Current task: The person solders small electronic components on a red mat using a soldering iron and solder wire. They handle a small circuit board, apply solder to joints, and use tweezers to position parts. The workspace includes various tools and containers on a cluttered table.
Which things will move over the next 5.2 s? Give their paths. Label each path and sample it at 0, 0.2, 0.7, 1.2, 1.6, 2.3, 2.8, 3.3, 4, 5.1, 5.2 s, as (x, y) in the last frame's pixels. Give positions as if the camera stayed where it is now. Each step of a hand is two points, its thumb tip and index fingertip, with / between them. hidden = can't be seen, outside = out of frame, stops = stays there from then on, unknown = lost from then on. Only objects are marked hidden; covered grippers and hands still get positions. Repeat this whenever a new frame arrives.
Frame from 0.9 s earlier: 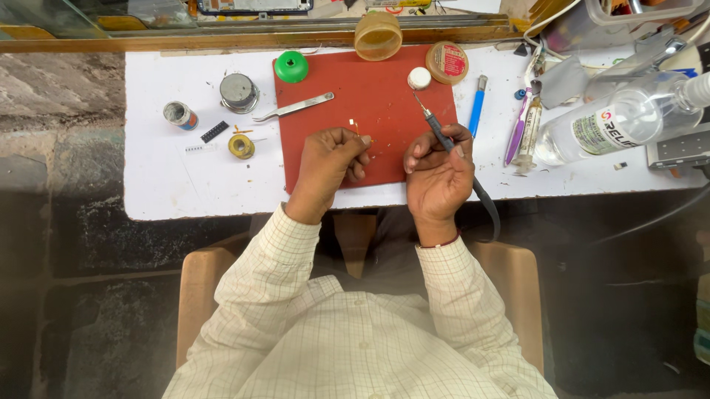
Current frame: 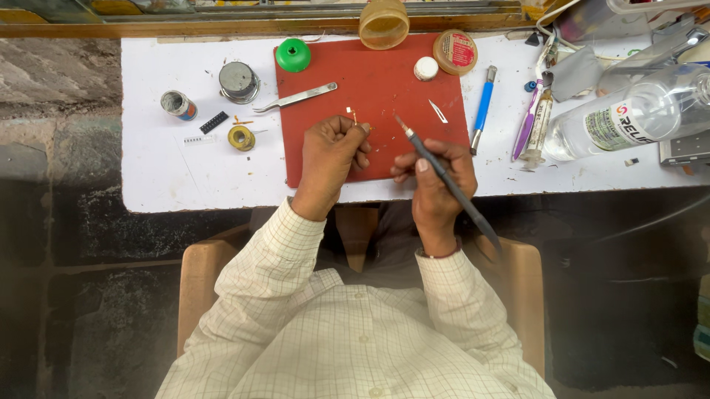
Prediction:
gray soldering iron: (437, 168) (427, 180) (428, 175) (430, 175) (430, 175) (430, 175) (429, 176) (429, 176) (429, 176) (451, 169) (451, 169)
right hand: (421, 159)/(429, 144) (410, 169)/(417, 157) (411, 162)/(413, 154) (412, 161)/(413, 152) (411, 162)/(414, 152) (412, 161)/(413, 152) (410, 162)/(413, 152) (410, 161)/(413, 151) (411, 160)/(413, 152) (436, 155)/(436, 149) (436, 156)/(435, 149)

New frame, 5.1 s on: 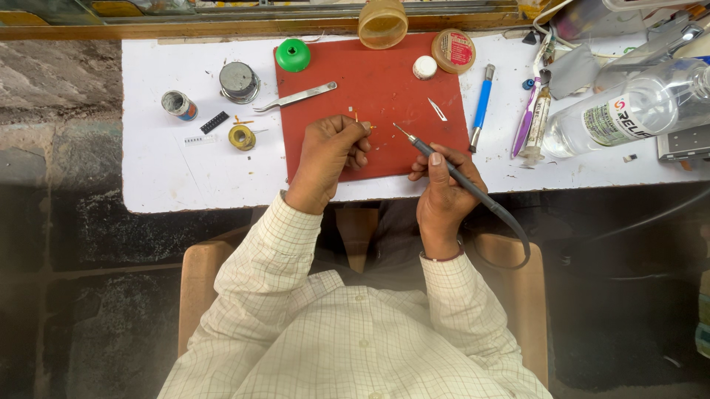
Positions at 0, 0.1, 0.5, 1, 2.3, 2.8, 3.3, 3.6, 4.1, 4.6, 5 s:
gray soldering iron: (449, 167) (449, 168) (449, 169) (448, 171) (438, 160) (422, 146) (426, 144) (431, 146) (423, 146) stops
small orange flex cable: (357, 119) (357, 119) (358, 118) (358, 118) (361, 120) (369, 123) (372, 127) (370, 127) (375, 133) stops
right hand: (435, 154)/(434, 148) (435, 154)/(434, 148) (435, 154)/(434, 148) (434, 156)/(432, 150) (420, 145)/(418, 132) (388, 130)/(398, 119) (392, 129)/(402, 117) (400, 130)/(408, 118) (389, 137)/(403, 120) stops

